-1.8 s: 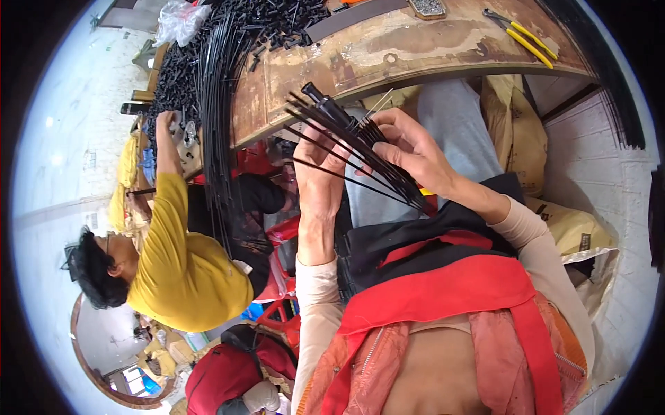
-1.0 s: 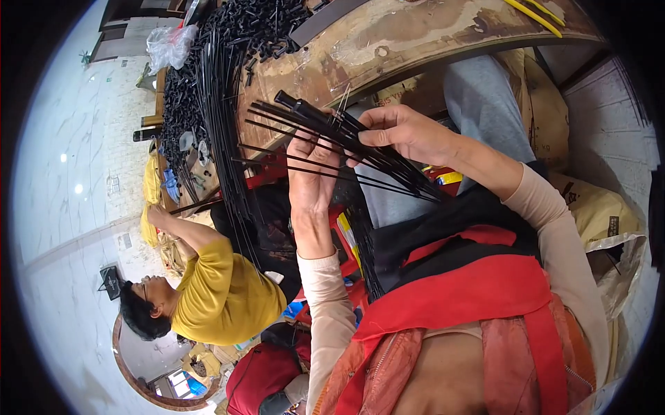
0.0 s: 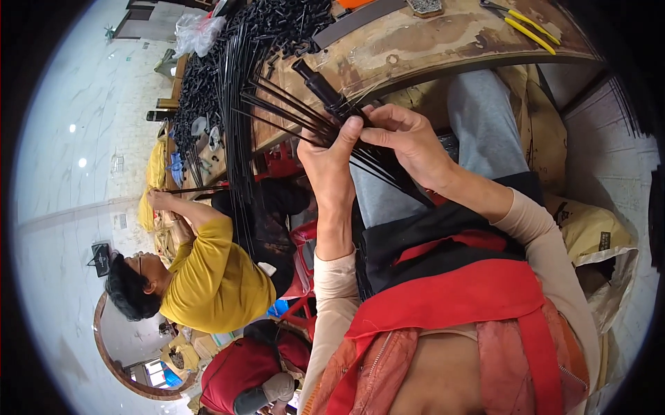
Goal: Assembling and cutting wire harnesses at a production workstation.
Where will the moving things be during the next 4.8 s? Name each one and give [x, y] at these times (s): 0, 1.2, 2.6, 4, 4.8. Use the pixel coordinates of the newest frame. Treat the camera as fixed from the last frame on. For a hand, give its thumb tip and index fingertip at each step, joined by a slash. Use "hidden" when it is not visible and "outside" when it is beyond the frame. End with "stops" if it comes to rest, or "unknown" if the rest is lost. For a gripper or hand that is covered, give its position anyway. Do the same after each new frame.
black rod bundle with plastic hub: [338, 130] [340, 148] [378, 107] [380, 152] [382, 146]
yellow-handled end-cutting pliers: [522, 25] [522, 25] [453, 70] [437, 139] [435, 134]
left hand: [358, 117]/[347, 110] [359, 134]/[365, 125] [407, 99]/[413, 95] [409, 150]/[416, 113] [408, 143]/[421, 113]
right hand: [368, 134]/[365, 123] [373, 142]/[362, 128] [463, 109]/[446, 91] [480, 130]/[435, 107] [489, 139]/[471, 107]

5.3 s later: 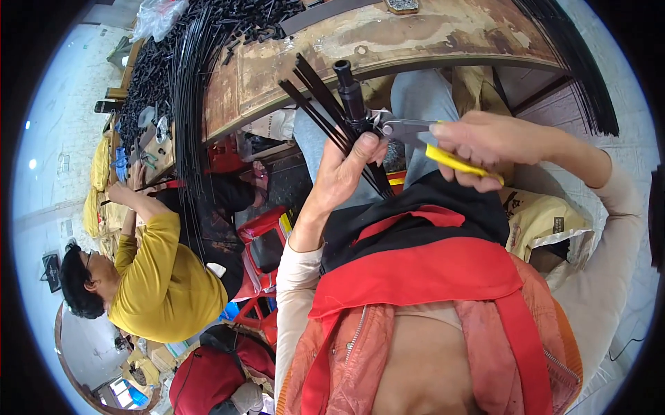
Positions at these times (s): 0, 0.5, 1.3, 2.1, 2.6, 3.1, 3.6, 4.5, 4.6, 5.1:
yellow-handled end-cutting pliers: [436, 143] [447, 150] [420, 114] [432, 133] [418, 117] [435, 153] [438, 135] [430, 147] [418, 121] [418, 146]
left hand: [371, 133]/[387, 124] [386, 137]/[394, 148] [364, 127]/[370, 132] [377, 138]/[375, 146] [373, 131]/[373, 136] [377, 136]/[376, 149] [383, 128]/[382, 135] [371, 128]/[386, 113] [370, 128]/[381, 113] [370, 139]/[372, 124]
right hand: [435, 138]/[458, 167] [447, 141]/[471, 181] [452, 119]/[405, 85] [460, 163]/[435, 106] [446, 119]/[411, 90] [448, 192]/[433, 159] [456, 178]/[436, 136] [439, 173]/[428, 166] [436, 136]/[417, 103] [422, 153]/[418, 172]

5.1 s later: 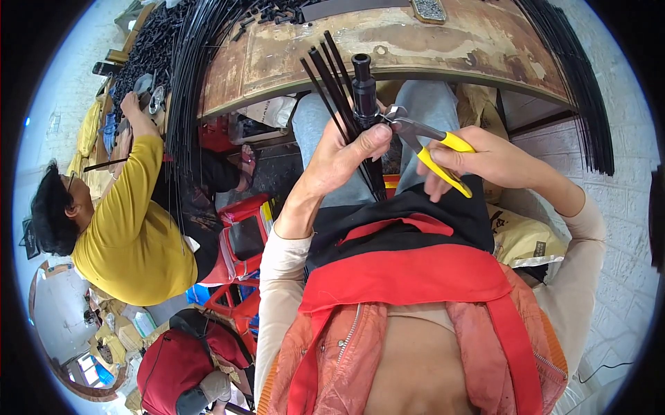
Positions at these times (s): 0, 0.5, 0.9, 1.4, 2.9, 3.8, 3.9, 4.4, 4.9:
black rod bundle with plastic hub: [359, 124] [353, 95] [355, 74] [354, 100] [373, 144] [366, 140] [364, 134] [374, 141] [391, 129]
yellow-handled end-cutting pliers: [429, 145] [428, 82] [417, 15] outside [471, 128] [434, 90] [440, 122] [450, 163] [463, 137]
left hand: [385, 130]/[388, 117] [359, 84]/[371, 67] [360, 62]/[379, 73] [364, 88]/[381, 95] [357, 133]/[402, 104] [350, 121]/[400, 93] [339, 115]/[394, 92] [354, 121]/[402, 121] [381, 108]/[419, 120]
right hand: [433, 152]/[424, 171] [430, 101]/[433, 93] [443, 19]/[431, 10] outside [412, 137]/[411, 124] [416, 118]/[416, 103] [430, 136]/[428, 129] [441, 163]/[456, 174] [464, 153]/[465, 141]

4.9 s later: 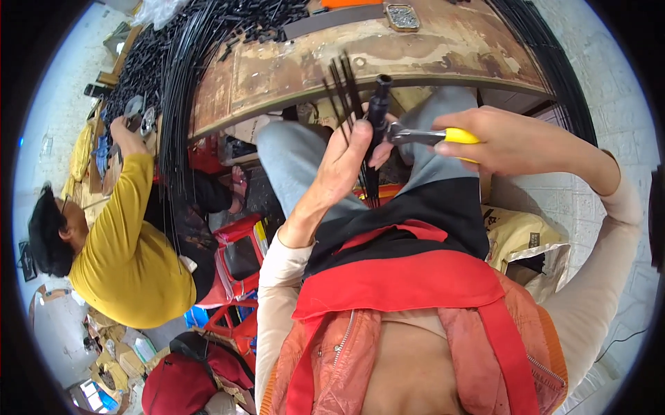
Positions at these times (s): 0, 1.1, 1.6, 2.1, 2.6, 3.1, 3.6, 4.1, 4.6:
black rod bundle with plastic hub: [372, 137] [478, 112] [388, 160] [389, 160] [392, 131] [398, 122] [418, 134] [414, 159] [413, 158]
yellow-handled end-cutting pliers: [439, 137] [440, 54] stops
black plastic end cap: hidden hidden hidden hidden hidden hidden [445, 67] [451, 95] [449, 93]
left hand: [360, 118]/[398, 127] [339, 137]/[366, 140] [388, 131]/[386, 113] [389, 127]/[380, 122] [381, 112]/[378, 112] [394, 106]/[391, 106] [437, 108]/[442, 86] [438, 134]/[445, 108] [439, 128]/[446, 104]
right hand: [442, 152]/[443, 143] [517, 124]/[532, 106] [399, 133]/[404, 118] [405, 138]/[415, 121] [415, 75]/[399, 68] [452, 5]/[458, 1] [455, 65]/[445, 58] [465, 99]/[452, 86] [468, 95]/[455, 85]

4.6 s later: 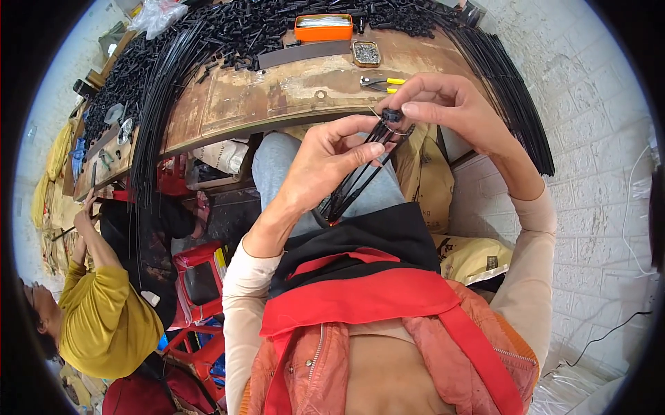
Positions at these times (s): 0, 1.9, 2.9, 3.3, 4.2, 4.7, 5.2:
black rod bundle with plastic hub: [359, 176] [366, 169] [333, 166] [308, 157] [293, 144] [301, 146] [312, 195]
yellow-handled end-cutting pliers: [387, 84] [387, 84] [387, 84] [387, 84] [387, 84] [400, 85] [358, 124]
black plastic end cap: [392, 115] [399, 119] [318, 105] [276, 97] [264, 99] [277, 111] [296, 144]
left hand: [383, 148]/[390, 127] [388, 141]/[386, 126] [342, 128]/[313, 115] [288, 113]/[277, 85] [276, 100]/[275, 88] [299, 106]/[301, 105] [322, 147]/[323, 118]
right hand: [409, 116]/[398, 108] [404, 138]/[407, 118] [350, 128]/[339, 107] [306, 158]/[306, 156] [355, 129]/[356, 118] [400, 92]/[394, 89] [369, 131]/[340, 97]

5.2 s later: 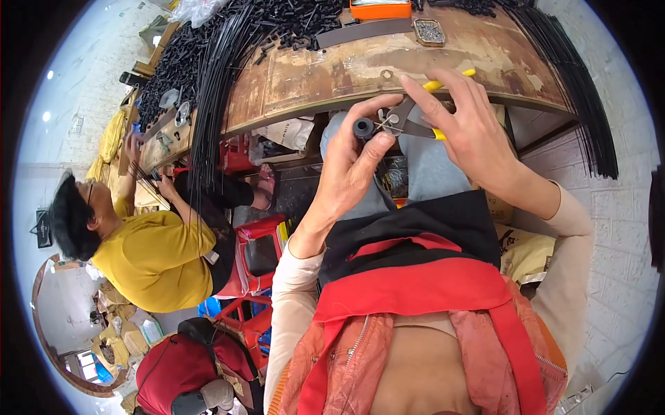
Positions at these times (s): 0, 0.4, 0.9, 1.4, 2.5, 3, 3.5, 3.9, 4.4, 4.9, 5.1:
black rod bundle with plastic hub: [380, 182] [373, 198] [383, 196] [382, 183] [374, 176] [363, 133] [375, 114] [376, 131] [372, 145] [382, 160] [394, 174]
yellow-handled end-cutting pliers: [428, 110] [426, 146] [455, 164] [444, 136] [417, 162] [425, 98] [424, 36] [426, 28] [439, 11] [451, 55] [469, 96]
black plastic end cap: [364, 129] [362, 147] [386, 150] [374, 129] [365, 130] [341, 90] [361, 83] [364, 92] [363, 101] [374, 116] [393, 124]
left hand: [391, 133]/[391, 103] [393, 160]/[396, 123] [414, 171]/[418, 130] [399, 140]/[409, 115] [344, 96]/[368, 141] [316, 83]/[358, 87] [353, 77]/[375, 92] [356, 89]/[379, 100] [354, 99]/[380, 110] [371, 114]/[395, 111] [387, 122]/[414, 110]
right hand: [438, 117]/[408, 81] [443, 135]/[421, 107] [471, 182]/[461, 144] [471, 165]/[457, 120] [425, 169]/[415, 178] [428, 115]/[435, 110] [448, 41]/[440, 35] [445, 36]/[440, 32] [435, 23]/[436, 25] [432, 75]/[428, 74] [429, 127]/[429, 114]

